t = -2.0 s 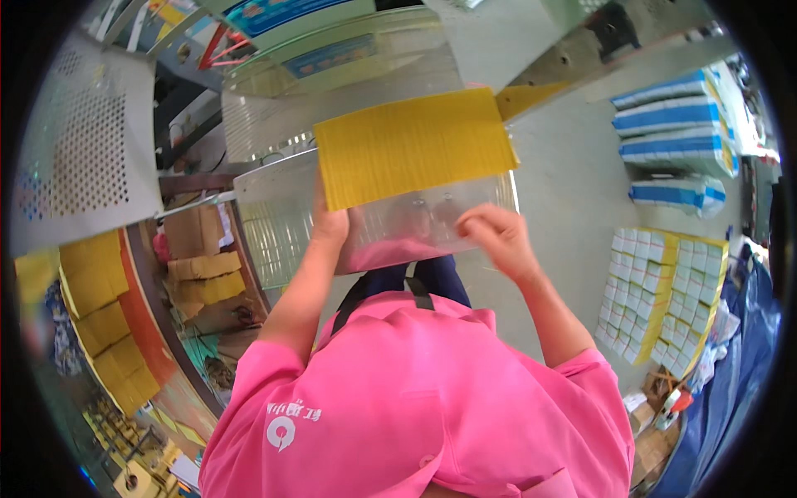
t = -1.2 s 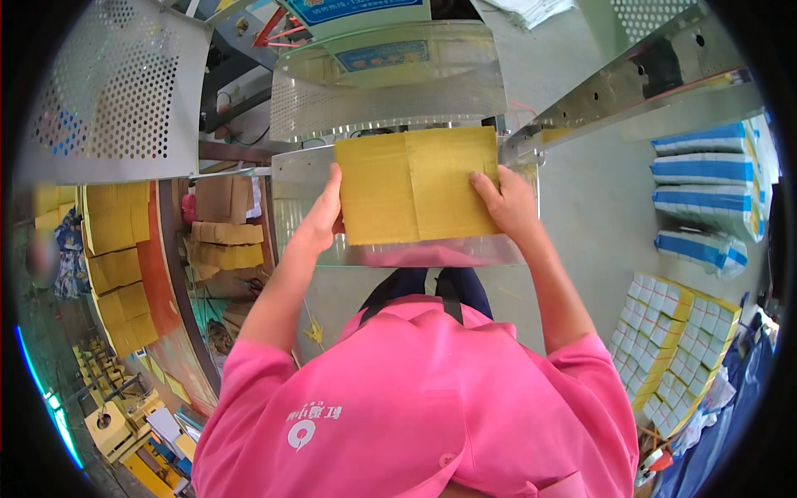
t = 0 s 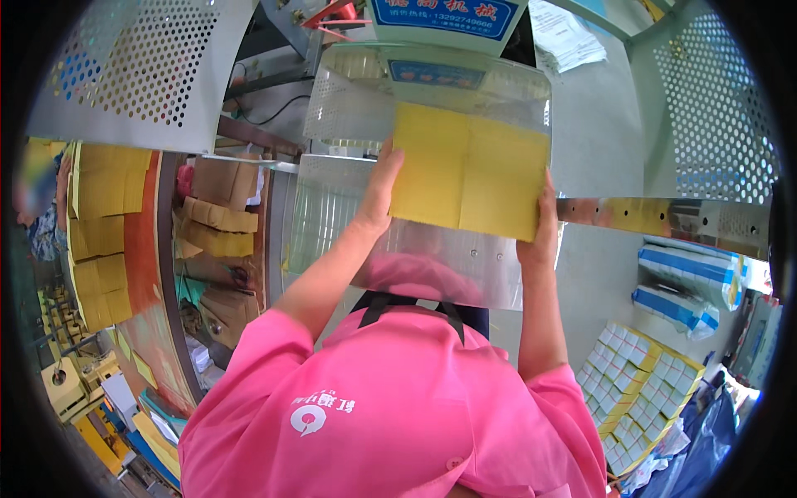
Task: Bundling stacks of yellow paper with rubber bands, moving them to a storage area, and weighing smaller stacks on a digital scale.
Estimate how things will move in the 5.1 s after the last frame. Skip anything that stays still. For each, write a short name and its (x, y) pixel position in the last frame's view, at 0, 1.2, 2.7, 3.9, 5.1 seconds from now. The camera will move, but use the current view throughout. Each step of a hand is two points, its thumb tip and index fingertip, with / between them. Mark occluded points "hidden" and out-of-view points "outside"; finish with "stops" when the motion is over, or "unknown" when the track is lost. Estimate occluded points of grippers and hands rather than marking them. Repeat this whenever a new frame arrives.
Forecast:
stack of yellow paper: (468, 171) (472, 164) (424, 243) (425, 260) (500, 351)
left hand: (400, 153)/(409, 135) (421, 151)/(427, 146) (348, 236)/(349, 236) (341, 214)/(370, 196) (501, 308)/(503, 304)
right hand: (546, 188)/(536, 162) (538, 178)/(524, 165) (502, 240)/(497, 235) (503, 268)/(504, 249) (526, 381)/(528, 366)

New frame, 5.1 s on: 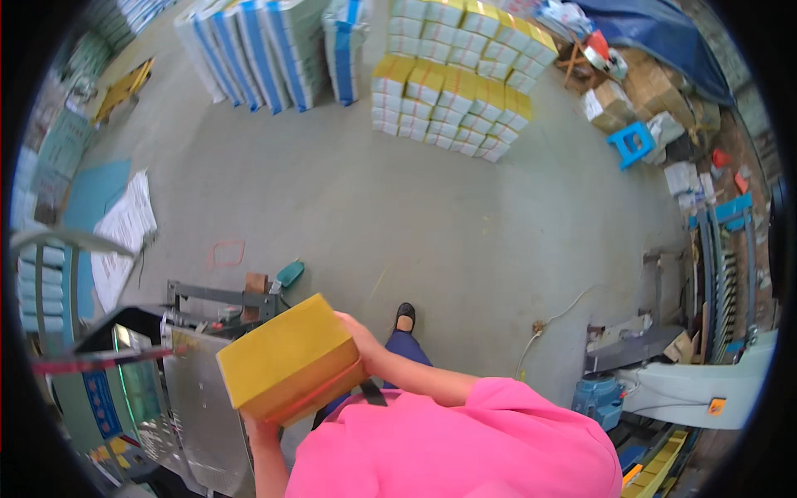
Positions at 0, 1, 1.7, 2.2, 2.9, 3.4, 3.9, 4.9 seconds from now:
stack of yellow paper: (293, 361) (394, 118) (398, 66) (396, 67) hidden hidden hidden hidden
left hand: (241, 375)/(254, 359) (348, 105)/(360, 112) (374, 74)/(381, 75) (375, 79)/(382, 84) (421, 214)/(425, 219) (503, 316)/(501, 314) (508, 363)/(502, 354) outside
right hand: (332, 316)/(319, 314) (434, 101)/(425, 106) (404, 47)/(401, 55) (405, 48)/(406, 50) (397, 134)/(396, 132) (347, 252)/(339, 254) (338, 402)/(339, 400) outside

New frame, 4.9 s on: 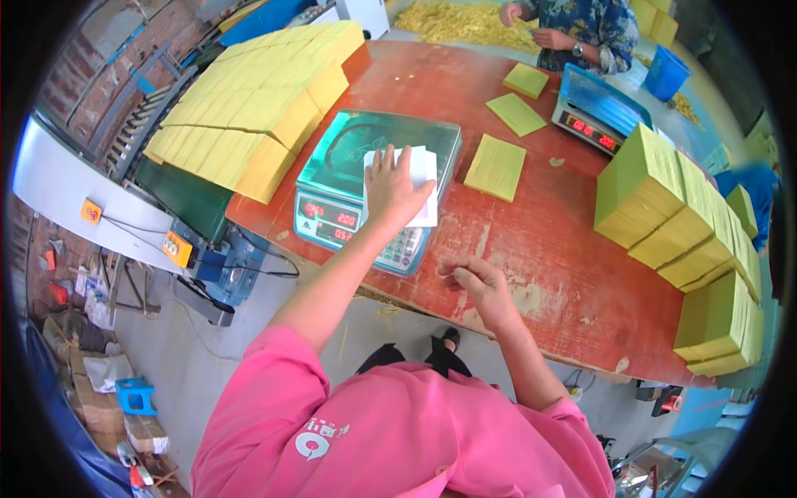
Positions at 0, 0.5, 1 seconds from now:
right hand: (459, 271)/(447, 265) (455, 214)/(449, 205) (450, 215)/(446, 206)

